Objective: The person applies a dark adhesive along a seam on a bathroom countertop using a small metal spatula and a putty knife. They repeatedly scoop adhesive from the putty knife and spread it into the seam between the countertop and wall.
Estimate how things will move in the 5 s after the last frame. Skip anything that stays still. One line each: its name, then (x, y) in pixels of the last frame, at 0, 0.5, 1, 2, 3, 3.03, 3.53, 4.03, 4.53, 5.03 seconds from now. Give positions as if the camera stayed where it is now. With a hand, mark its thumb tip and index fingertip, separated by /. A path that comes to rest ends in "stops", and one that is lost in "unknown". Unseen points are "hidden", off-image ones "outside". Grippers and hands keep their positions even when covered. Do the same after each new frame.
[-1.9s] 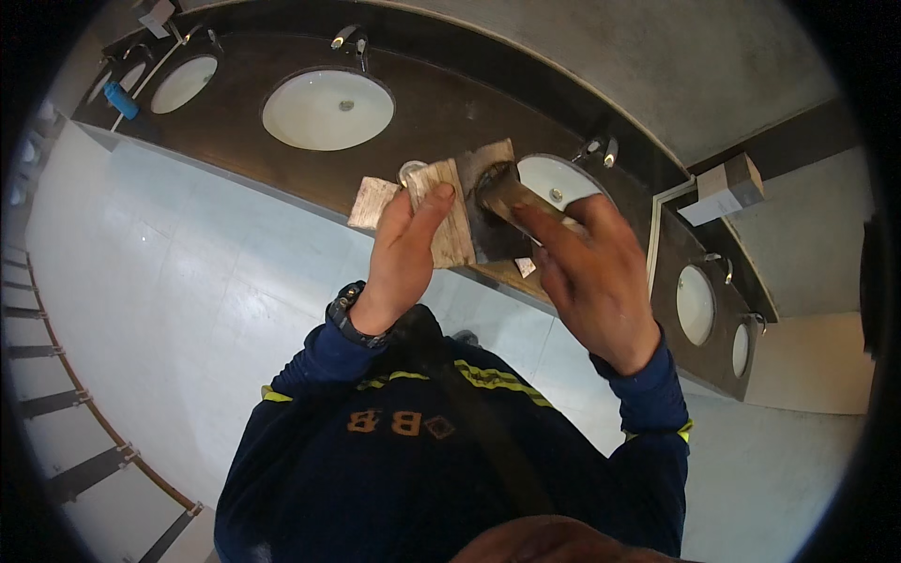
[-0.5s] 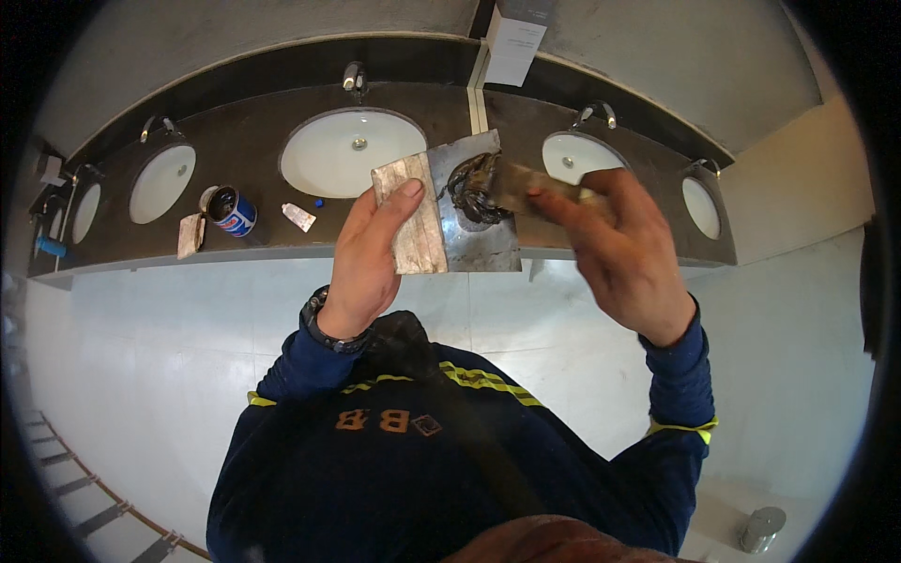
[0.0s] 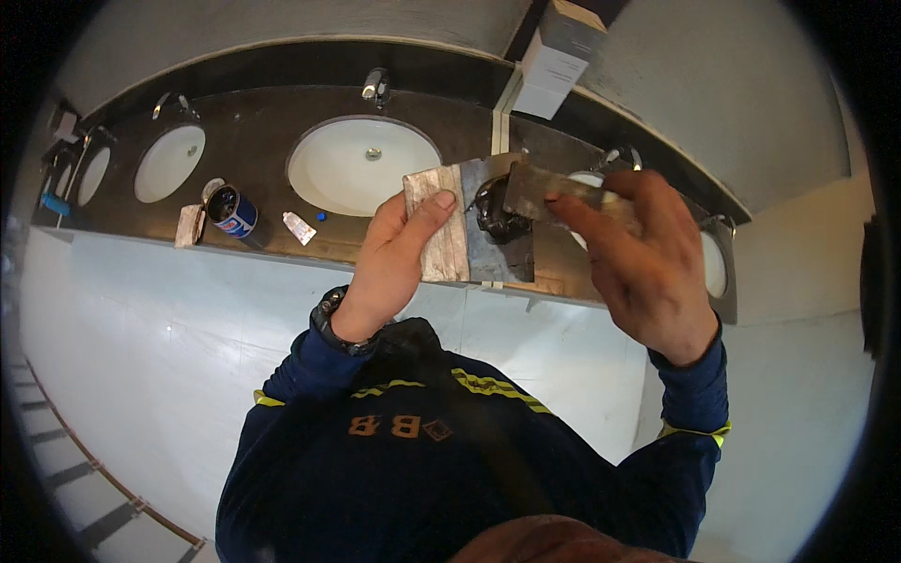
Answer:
wide putty knife with wooden grip: (470, 221) (473, 199) (513, 253) (463, 228) (451, 260) (453, 259) (471, 256) (442, 243) (418, 269) (415, 281)
small narrow metal spatula: (560, 196) (514, 162) (555, 168) (505, 184) (507, 209) (503, 218) (510, 199) (474, 207) (509, 185) (469, 241)
left hand: (442, 197)/(456, 184) (425, 192)/(438, 174) (486, 263)/(477, 239) (427, 246)/(424, 215) (440, 288)/(435, 256) (442, 285)/(435, 254) (476, 272)/(452, 244) (398, 266)/(405, 226) (377, 295)/(374, 261) (380, 291)/(388, 263)
right hand: (593, 246)/(556, 205) (533, 209)/(514, 176) (579, 183)/(568, 173) (526, 202)/(502, 185) (519, 202)/(501, 201) (514, 210)/(496, 209) (527, 187)/(503, 190) (519, 215)/(492, 203) (546, 211)/(516, 202) (519, 250)/(478, 246)

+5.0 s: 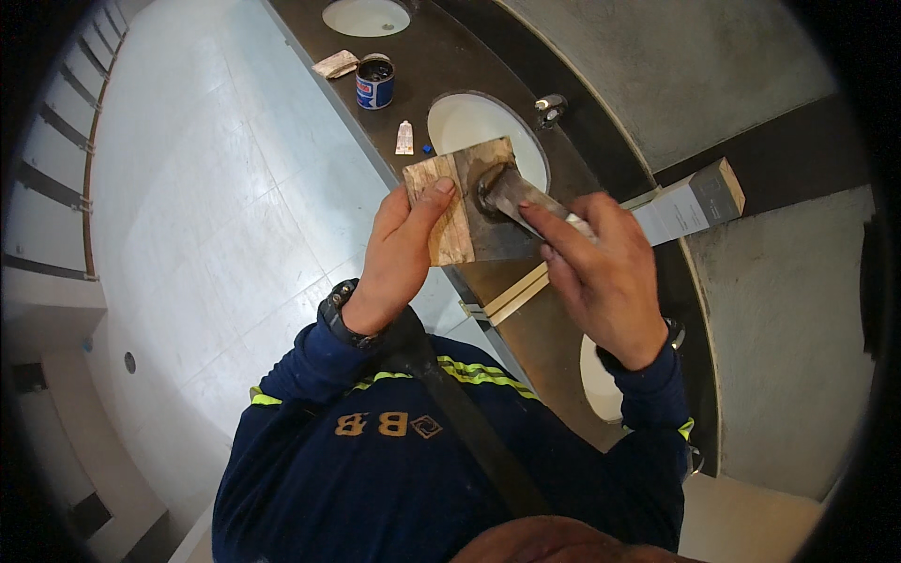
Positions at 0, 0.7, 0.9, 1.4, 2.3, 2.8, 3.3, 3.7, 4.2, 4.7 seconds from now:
wide putty knife with wooden grip: (467, 204) (498, 209) (493, 210) (531, 238) (447, 282) (458, 281) (455, 283) (453, 285) (454, 287) (513, 263)
small narrow metal spatula: (535, 205) (562, 209) (566, 217) (602, 243) (614, 225) (611, 223) (608, 226) (605, 231) (599, 238) (606, 232)
left hand: (439, 179)/(461, 177) (457, 180)/(482, 173) (458, 179)/(480, 173) (504, 211)/(512, 205) (431, 274)/(443, 261) (443, 272)/(452, 260) (438, 275)/(451, 265) (433, 277)/(447, 266) (432, 279)/(448, 265) (493, 251)/(490, 247)
right hand: (562, 254)/(540, 208) (574, 246)/(564, 204) (580, 251)/(569, 215) (630, 277)/(616, 247) (616, 233)/(618, 223) (616, 233)/(616, 222) (611, 237)/(610, 225) (609, 242)/(607, 230) (602, 249)/(599, 234) (620, 253)/(614, 235)

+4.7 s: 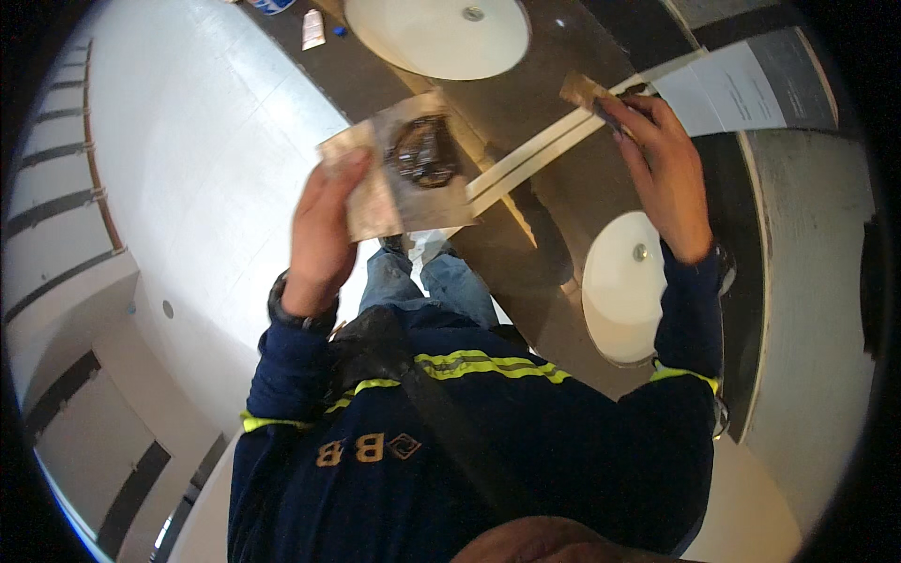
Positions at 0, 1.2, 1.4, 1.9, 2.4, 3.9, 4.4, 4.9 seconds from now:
wide putty knife with wooden grip: (397, 167) (304, 195) (306, 197) (311, 203) (315, 209) (362, 196) (391, 199) (333, 215)
small narrow metal spatula: (594, 101) (614, 121) (612, 121) (602, 131) (609, 125) (528, 145) (500, 192) (584, 156)
left hand: (341, 162)/(362, 149) (252, 200)/(274, 177) unknown
right hand: (625, 140)/(609, 108) (623, 140)/(621, 123) (620, 138)/(619, 122) (611, 152)/(608, 133) (617, 140)/(614, 121) (586, 177)/(546, 142) (564, 229)/(515, 193) (590, 176)/(588, 154)

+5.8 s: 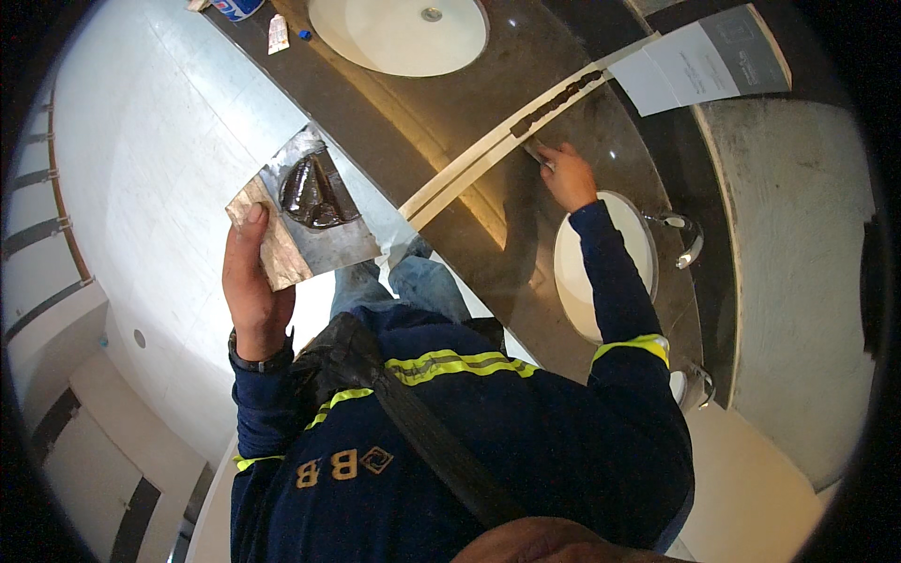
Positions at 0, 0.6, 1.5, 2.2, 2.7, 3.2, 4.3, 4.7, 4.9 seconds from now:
wide putty knife with wooden grip: (303, 210) (352, 208) (288, 206) (288, 213) (293, 220) (300, 218) (284, 201) (287, 208) (280, 210)
small narrow metal spatula: (538, 155) (444, 159) (520, 150) (504, 165) (489, 177) (488, 189) (484, 186) (475, 184) (475, 191)
left hand: (250, 211)/(275, 190) (309, 193)/(334, 180) (237, 216)/(259, 198) (240, 221)/(257, 206) (243, 225)/(263, 207) (254, 219)/(276, 201) (251, 212)/(256, 186) (270, 238)/(249, 196) (265, 238)/(243, 196)
right hand: (545, 166)/(540, 146) (508, 178)/(445, 155) (526, 168)/(523, 146) (513, 184)/(508, 162) (498, 195)/(493, 175) (498, 207)/(492, 185) (495, 207)/(487, 181) (484, 206)/(480, 183) (484, 213)/(478, 188)

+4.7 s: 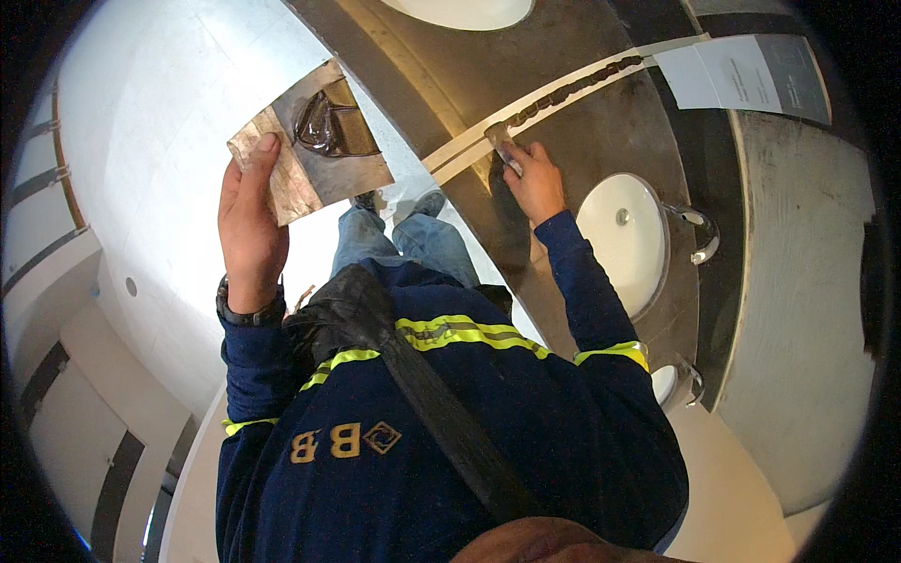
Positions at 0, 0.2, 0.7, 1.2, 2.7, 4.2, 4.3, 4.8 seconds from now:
wide putty knife with wooden grip: (311, 145) (302, 146) (305, 150) (305, 154) (299, 189) (292, 187) stops
small narrow metal spatula: (504, 146) (504, 153) (477, 169) (525, 145) (652, 65) (615, 84) (613, 85) (594, 98)
left hand: (288, 176)/(268, 129) (282, 176)/(262, 128) (287, 178)/(265, 131) (264, 172)/(267, 151) (276, 209)/(273, 182) (276, 217)/(265, 181) stops
right hand: (511, 170)/(510, 146) (511, 177)/(508, 151) (485, 188)/(481, 163) (530, 166)/(532, 143) (652, 63)/(657, 57) (612, 83)/(624, 81) (610, 87)/(623, 85) (595, 93)/(604, 92)

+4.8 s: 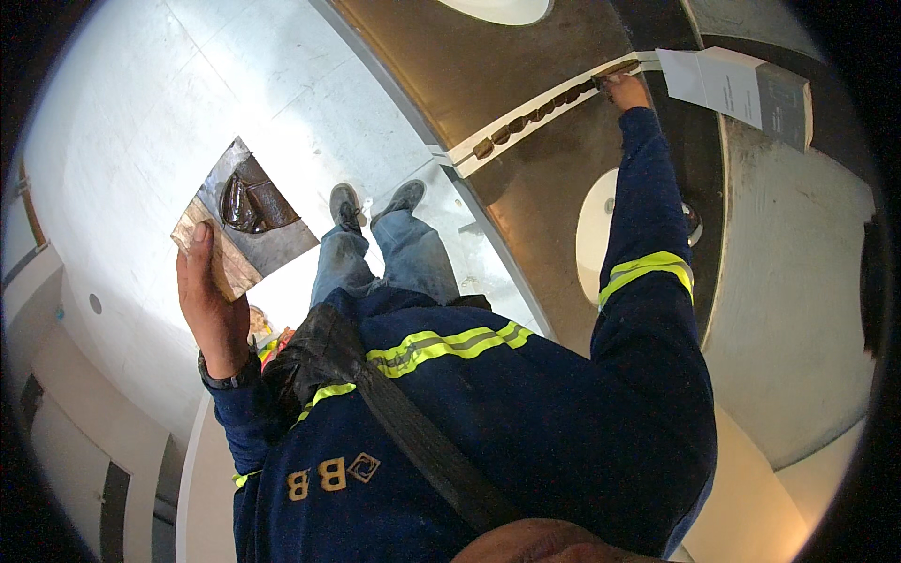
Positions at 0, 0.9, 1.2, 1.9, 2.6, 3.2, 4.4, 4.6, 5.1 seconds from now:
wide putty knife with wooden grip: (242, 220) (576, 163) (703, 265) (205, 136) (167, 253) (171, 252) (173, 248) stops
small narrow metal spatula: (601, 84) (759, 219) (738, 338) (629, 94) (599, 74) (596, 79) (562, 95) (556, 98) (539, 105)
left hand: (228, 254)/(205, 215) (505, 118)/(565, 89) (679, 236)/(722, 200) (116, 200)/(150, 129) (167, 278)/(149, 253) (163, 269)/(154, 253) (161, 269)/(160, 245) (161, 267)/(160, 244) (155, 265)/(158, 240)
right hand: (603, 79)/(611, 78) (750, 233)/(767, 211) (721, 328)/(761, 343) (632, 96)/(634, 89) (601, 75)/(605, 75) (591, 75)/(602, 75) (558, 93)/(571, 92) (555, 96)/(567, 93) (537, 107)/(547, 103)

